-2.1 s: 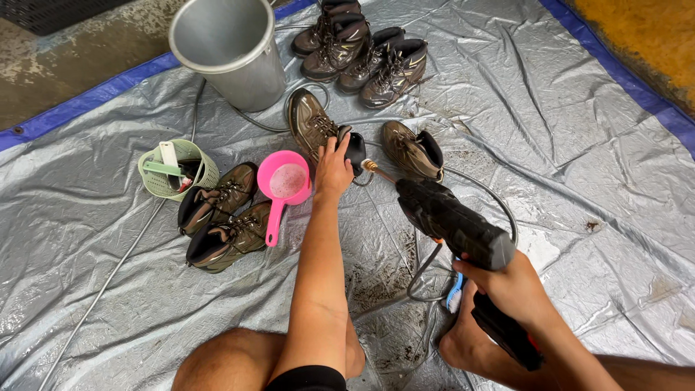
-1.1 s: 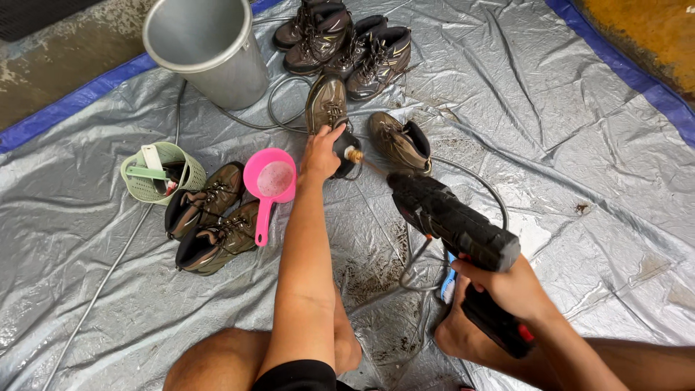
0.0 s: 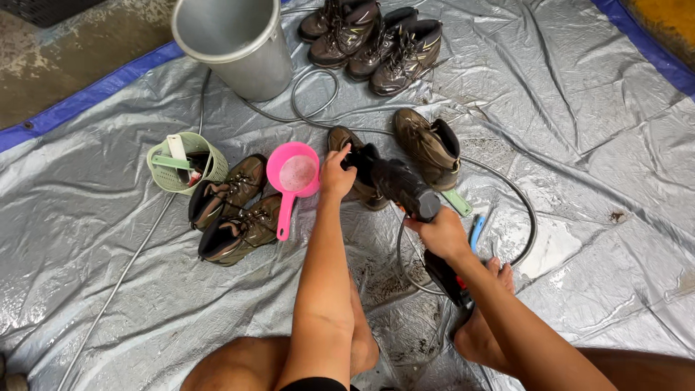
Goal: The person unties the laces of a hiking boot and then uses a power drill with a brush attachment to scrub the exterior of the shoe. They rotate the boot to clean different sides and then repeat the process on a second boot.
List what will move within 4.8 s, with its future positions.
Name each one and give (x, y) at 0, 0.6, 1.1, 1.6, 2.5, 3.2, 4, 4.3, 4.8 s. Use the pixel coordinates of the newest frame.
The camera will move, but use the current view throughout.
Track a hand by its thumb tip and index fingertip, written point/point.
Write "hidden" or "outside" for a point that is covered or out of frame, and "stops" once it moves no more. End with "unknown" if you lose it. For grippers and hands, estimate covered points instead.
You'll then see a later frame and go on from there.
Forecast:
black cordless pressure washer gun: (404, 190) (412, 186) (420, 190) (429, 175) (432, 171) (457, 180) (447, 160) (446, 169) (463, 174)
brown hiking boot: (356, 163) (360, 167) (358, 143) (330, 71) (307, 48) (332, 38) (311, 36) (281, 44) (324, 28)
left hand: (351, 168)/(350, 144) (358, 193)/(395, 202) (354, 161)/(378, 162) (326, 107)/(348, 114) (296, 100)/(312, 98) (314, 80)/(300, 71) (311, 85)/(334, 82) (289, 85)/(313, 80) (306, 69)/(284, 67)
right hand: (405, 225)/(414, 222) (406, 214)/(416, 224) (416, 221)/(423, 234) (423, 218)/(428, 218) (427, 213)/(428, 208) (442, 224)/(444, 216) (434, 209)/(436, 202) (435, 217)/(438, 212) (443, 216)/(444, 220)

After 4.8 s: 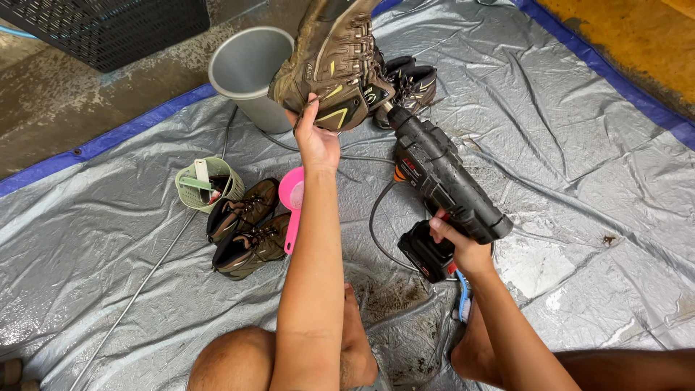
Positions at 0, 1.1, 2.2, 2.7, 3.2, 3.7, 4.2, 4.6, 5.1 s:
black cordless pressure washer gun: (447, 182) (447, 175) (450, 185) (454, 186) (466, 191) (481, 196) (481, 206) (460, 210) (464, 213)
brown hiking boot: (330, 67) (361, 75) (301, 76) (325, 69) (315, 75) (333, 85) (346, 114) (341, 110) (347, 91)
left hand: (315, 98)/(297, 97) (353, 117)/(369, 115) (291, 113)/(292, 105) (306, 101)/(305, 94) (301, 107)/(318, 103) (315, 121)/(318, 117) (340, 154)/(349, 143) (342, 151)/(351, 138) (337, 137)/(351, 126)
right hand: (431, 220)/(433, 223) (428, 213)/(432, 213) (447, 230)/(452, 230) (451, 227)/(455, 231) (464, 231)/(467, 236) (482, 237)/(484, 239) (484, 245)/(493, 246) (461, 246)/(467, 248) (453, 248)/(457, 253)

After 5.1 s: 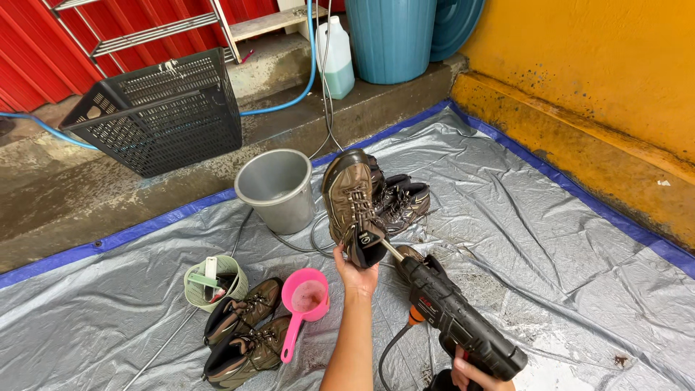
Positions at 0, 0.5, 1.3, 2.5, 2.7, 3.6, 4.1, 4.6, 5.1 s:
black cordless pressure washer gun: (462, 321) (469, 323) (465, 308) (463, 314) (453, 306) (460, 309) (462, 322) (454, 325) (446, 325)
brown hiking boot: (353, 204) (363, 211) (370, 200) (347, 212) (357, 198) (362, 209) (368, 217) (383, 245) (370, 277)
left hand: (342, 242)/(355, 233) (343, 234)/(356, 225) (340, 223)/(358, 212) (316, 229)/(342, 210) (332, 229)/(351, 215) (342, 236)/(350, 227) (332, 235)/(348, 224) (357, 266)/(368, 259) (346, 299)/(373, 294)
right hand: (453, 360)/(459, 366) (467, 367)/(463, 363) (462, 349)/(463, 349) (469, 353)/(464, 351) (450, 348)/(454, 351) (453, 346)/(459, 359) (466, 358)/(474, 369) (460, 363)/(481, 368) (456, 363)/(495, 369)

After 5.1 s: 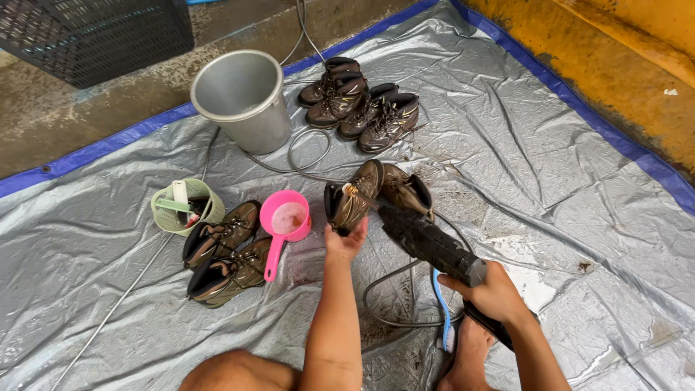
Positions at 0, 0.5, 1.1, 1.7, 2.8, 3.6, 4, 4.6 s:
black cordless pressure washer gun: (432, 245) (408, 203) (415, 248) (428, 252) (417, 283) (429, 237) (434, 238) (451, 226)
brown hiking boot: (354, 198) (354, 213) (351, 200) stops
left hand: (330, 220)/(358, 214) (351, 202)/(354, 207) (353, 227)/(338, 213) (340, 206)/(335, 204) (335, 227)/(336, 199) (348, 235)/(333, 207) (348, 233)/(332, 204) (339, 203)/(334, 203)
right hand: (440, 281)/(478, 285) (404, 233)/(418, 246) (401, 281)/(406, 291) (422, 286)/(451, 298) (419, 314)/(428, 332) (436, 263)/(448, 252) (453, 264)/(457, 238) (450, 263)/(461, 267)

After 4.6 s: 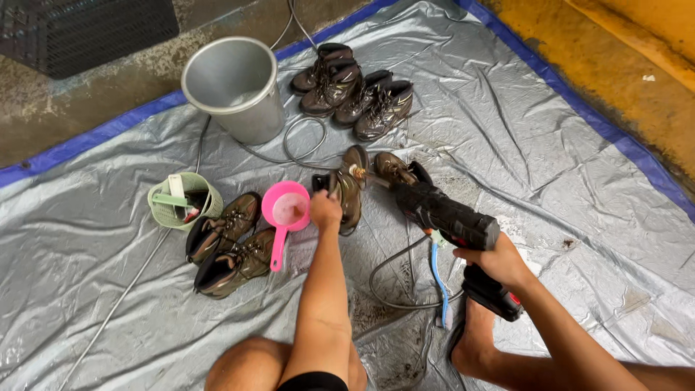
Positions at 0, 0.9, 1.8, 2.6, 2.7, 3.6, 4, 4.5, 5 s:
black cordless pressure washer gun: (447, 217) (437, 210) (452, 224) (450, 217) (452, 219) (442, 225) (448, 236) (447, 235) (445, 244)
brown hiking boot: (347, 189) (342, 180) (342, 180) (334, 165) (336, 164) (340, 163) (338, 168) stops
left hand: (333, 195)/(328, 195) (399, 233)/(400, 232) (401, 238)/(393, 238) (325, 186)/(322, 185) (326, 184)/(325, 185) (349, 196)/(335, 177) (341, 203)/(319, 178) (334, 211)/(316, 176) (334, 211)/(315, 177)
right hand: (448, 253)/(458, 256) (424, 236)/(426, 236) (441, 247)/(444, 248) (443, 248)/(446, 249) (444, 253)/(451, 253) (441, 261)/(446, 258) (443, 274)/(448, 269) (441, 275)/(445, 271) (440, 282)/(445, 279)

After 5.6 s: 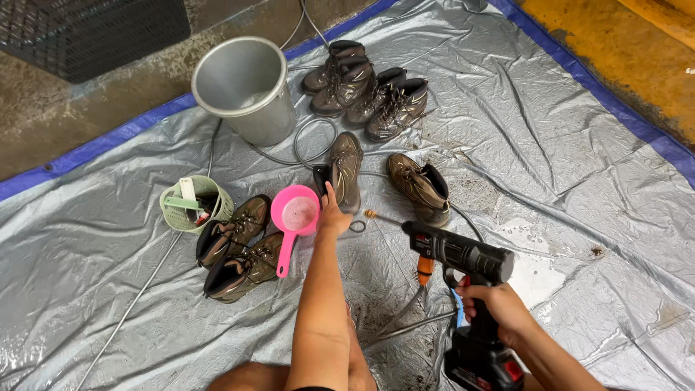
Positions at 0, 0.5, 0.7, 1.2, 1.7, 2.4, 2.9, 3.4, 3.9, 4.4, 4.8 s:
black cordless pressure washer gun: (458, 254) (464, 250) (463, 241) (466, 239) (468, 239) (468, 239) (464, 239) (452, 223) (465, 235) (434, 230) (449, 233)
brown hiking boot: (343, 172) (342, 172) (343, 173) (341, 172) (342, 173) (344, 169) (346, 175) (351, 179) (353, 177) (349, 185) (348, 184)
left hand: (349, 216)/(326, 182) (347, 216)/(323, 182) (350, 216)/(323, 183) (352, 214)/(325, 183) (349, 216)/(324, 184) (358, 211)/(337, 179) (350, 201)/(348, 197) (357, 195)/(351, 184) (348, 194)/(351, 188) (341, 202)/(337, 189) (345, 200)/(342, 191)
right hand: (457, 293)/(463, 290) (457, 289)/(464, 287) (458, 280)/(465, 279) (459, 280)/(467, 276) (462, 280)/(464, 275) (468, 281)/(473, 279) (456, 276)/(460, 271) (447, 259)/(449, 256) (463, 273)/(465, 270) (433, 265)/(436, 266) (449, 272)/(451, 272)

